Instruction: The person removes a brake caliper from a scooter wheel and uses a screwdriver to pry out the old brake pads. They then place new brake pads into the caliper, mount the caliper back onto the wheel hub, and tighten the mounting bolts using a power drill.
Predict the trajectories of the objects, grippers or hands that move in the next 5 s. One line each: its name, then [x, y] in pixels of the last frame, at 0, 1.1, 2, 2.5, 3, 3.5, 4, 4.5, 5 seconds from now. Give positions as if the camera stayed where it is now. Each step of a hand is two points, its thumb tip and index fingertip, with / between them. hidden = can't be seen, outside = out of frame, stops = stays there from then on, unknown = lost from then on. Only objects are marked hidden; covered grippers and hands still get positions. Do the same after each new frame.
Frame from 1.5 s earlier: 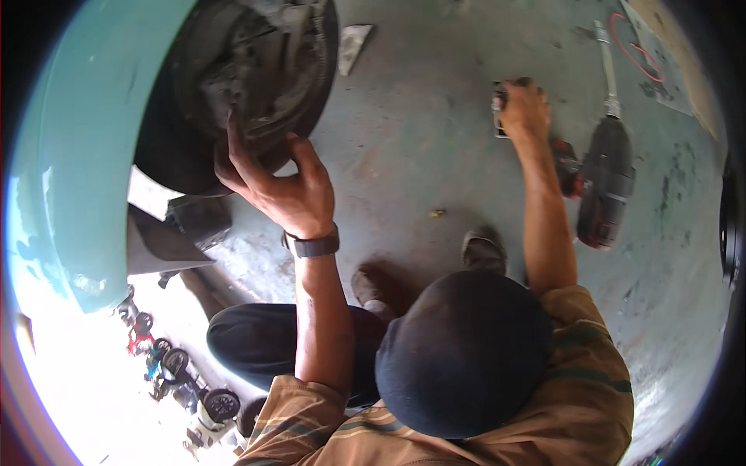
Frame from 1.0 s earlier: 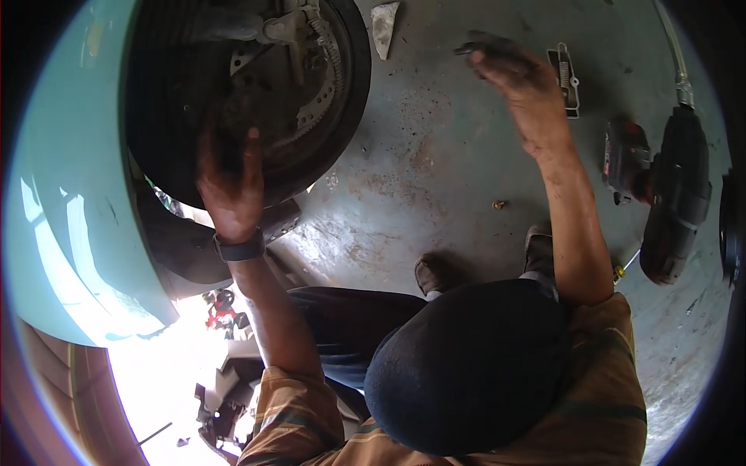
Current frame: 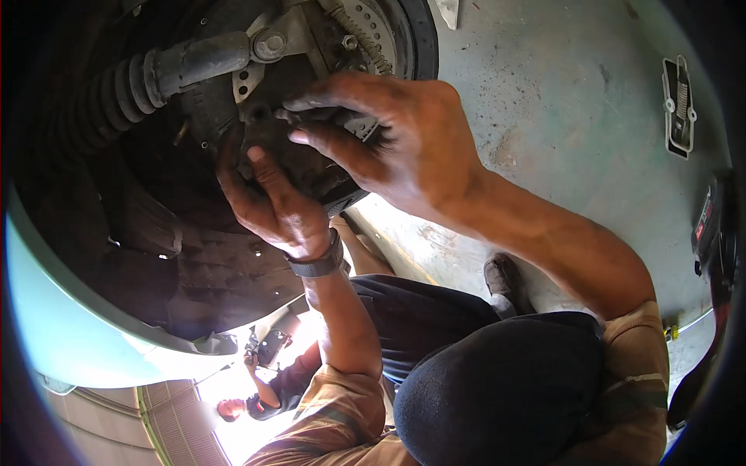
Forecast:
dusty gray brake caliper: [274, 146] [253, 148] [292, 123] [297, 129] stops
left hand: [251, 144]/[237, 126] [268, 148]/[227, 134] [317, 173]/[235, 147] [371, 245]/[330, 213] [396, 253]/[391, 219] [402, 257]/[407, 226] [403, 257]/[410, 225] [403, 254]/[409, 223] [357, 148]/[263, 117]
right hand: [307, 141]/[301, 108] [285, 125]/[275, 108] [291, 52]/[325, 41] [345, 55]/[345, 32] [339, 30]/outside [317, 39]/[354, 7] [318, 24]/outside [331, 28]/[365, 4] [289, 69]/[323, 40]

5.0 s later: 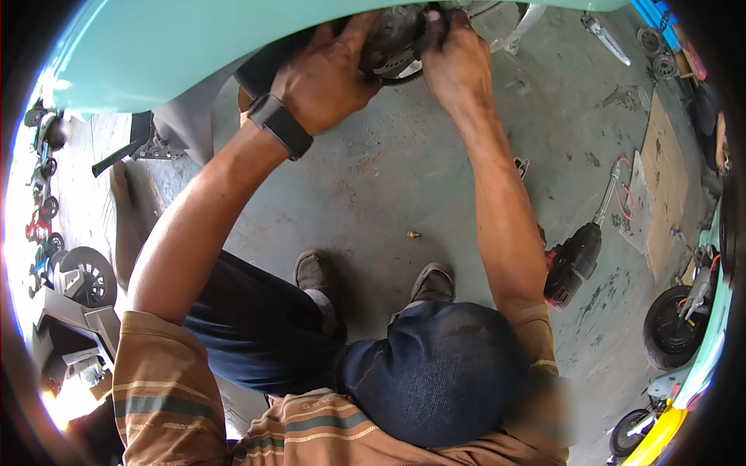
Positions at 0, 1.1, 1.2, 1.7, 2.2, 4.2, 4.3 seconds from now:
left hand: [392, 82]/[380, 3] [379, 63]/outside [384, 62]/[398, 1] [390, 55]/outside [379, 55]/outside [393, 52]/outside [390, 54]/[398, 2]
right hand: [426, 16]/[439, 28] [427, 12]/[436, 24] [434, 16]/[447, 25] [437, 14]/[438, 25] [435, 5]/[422, 26] [437, 18]/[448, 20] [436, 22]/[446, 23]

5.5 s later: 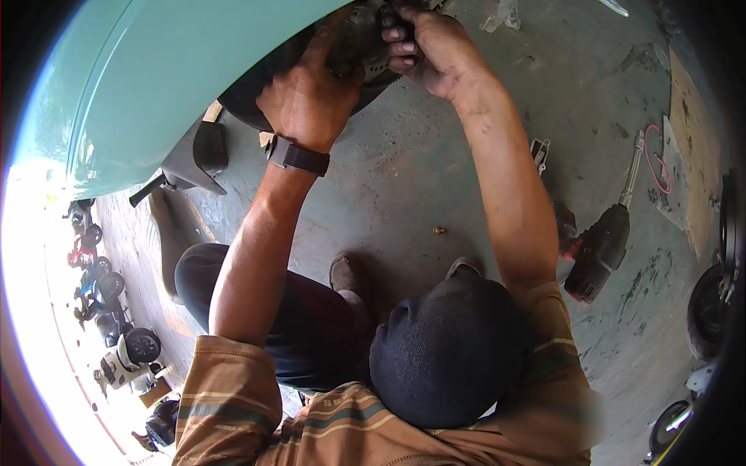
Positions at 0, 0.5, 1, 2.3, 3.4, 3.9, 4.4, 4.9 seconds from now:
dusty gray brake caliper: [356, 41] [360, 41] [359, 47] [330, 40] [343, 48] stops
steel caliper mounting bolt: hidden hidden hidden hidden hidden [535, 170] [449, 177] [409, 95]
left hand: [364, 66]/[343, 9] [362, 67]/[341, 12] [366, 59]/[350, 4] [342, 66]/[301, 19] [375, 162]/[365, 136] [412, 171]/[412, 148] [436, 176]/[436, 169] [384, 103]/[373, 97]
right hand: [394, 6]/[381, 23] [406, 9]/[409, 16] [394, 14]/[406, 22] [400, 40]/[400, 56] [527, 181]/[536, 173] [525, 177]/[536, 167] [449, 184]/[457, 171] [405, 110]/[409, 95]

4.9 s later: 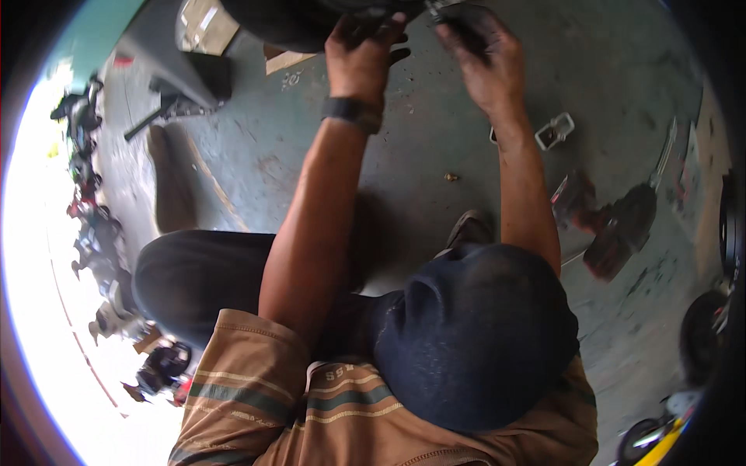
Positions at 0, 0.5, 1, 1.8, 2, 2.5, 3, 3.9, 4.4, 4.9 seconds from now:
black and red cordless impact driver: [620, 230] [620, 230] [620, 230] [620, 230] [620, 230] [620, 230] [620, 230] [534, 172] [544, 138] [553, 124]
steel caliper mounting bolt: [434, 12] [381, 10] outside [378, 3] [376, 1] hidden hidden outside hidden hidden
left hand: [403, 23]/[391, 19] [374, 10]/[391, 20] outside outside outside [389, 58]/[394, 49] [530, 104]/[539, 95] [449, 38]/[473, 59] [452, 22]/[469, 36] [461, 20]/[474, 33]
right hand: [426, 34]/[432, 20] outside outside outside outside outside [550, 219]/[568, 226] [507, 176]/[518, 163] [479, 164]/[482, 152] [494, 154]/[500, 141]

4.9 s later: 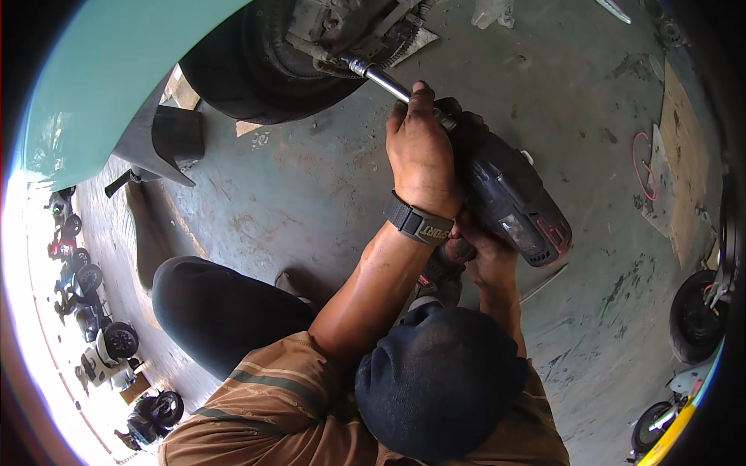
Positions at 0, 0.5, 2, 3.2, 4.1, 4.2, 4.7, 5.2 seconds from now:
black and red cordless impact driver: [508, 195] [516, 198] [579, 159] [635, 233] [641, 225] stops
silver swingarm cover: [493, 13] [493, 13] [493, 13] [493, 13] outside outside outside [425, 17]
left hand: [422, 86]/[435, 97] [416, 84]/[435, 96] [456, 20]/[477, 32] [580, 120]/[575, 134] [464, 25]/[449, 21] [454, 34]/[442, 29] [436, 9]/outside outside
right hand: [458, 213]/[464, 199] [459, 210]/[462, 197] [515, 155]/[518, 146] [592, 213]/[594, 207] [604, 207]/[606, 207] [602, 212]/[607, 216] [513, 199]/[524, 192] [529, 186]/[536, 180]

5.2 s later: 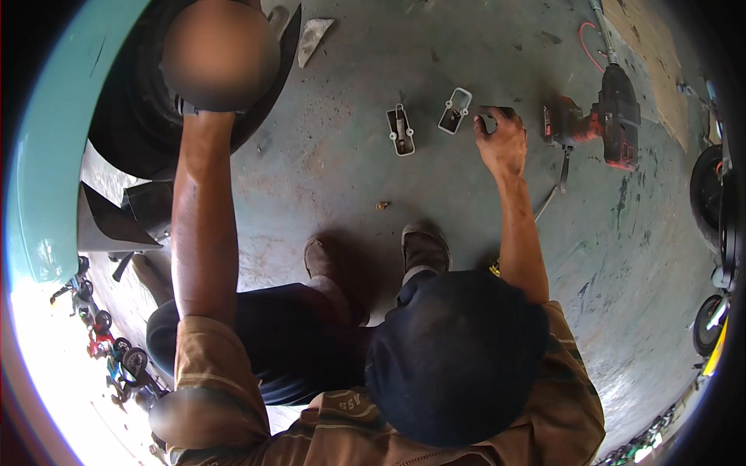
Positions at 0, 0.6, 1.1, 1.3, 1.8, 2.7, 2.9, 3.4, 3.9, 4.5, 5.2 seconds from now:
small brass-colored bolt: [382, 205] [382, 205] [385, 204] [410, 187] hidden hidden hidden hidden hidden [402, 147] [408, 148]
silver swingarm cover: [275, 21] hidden hidden hidden outside stops
left hand: outside outside [276, 5]/outside [356, 78]/[364, 55] [401, 152]/[397, 145] [373, 136]/[380, 143] [284, 224]/[290, 231] [217, 174]/[212, 155] [389, 177]/[383, 150] [398, 149]/[397, 150] [401, 156]/[400, 149]
right hand: [476, 121]/[482, 112] [383, 216]/[384, 200] [392, 206]/[392, 197] [409, 188]/[410, 182] [460, 116]/[470, 117] [385, 131]/[397, 116] [414, 160]/[428, 152] [420, 165]/[418, 159] [406, 162]/[396, 143] [410, 153]/[413, 143] [411, 154]/[414, 145]

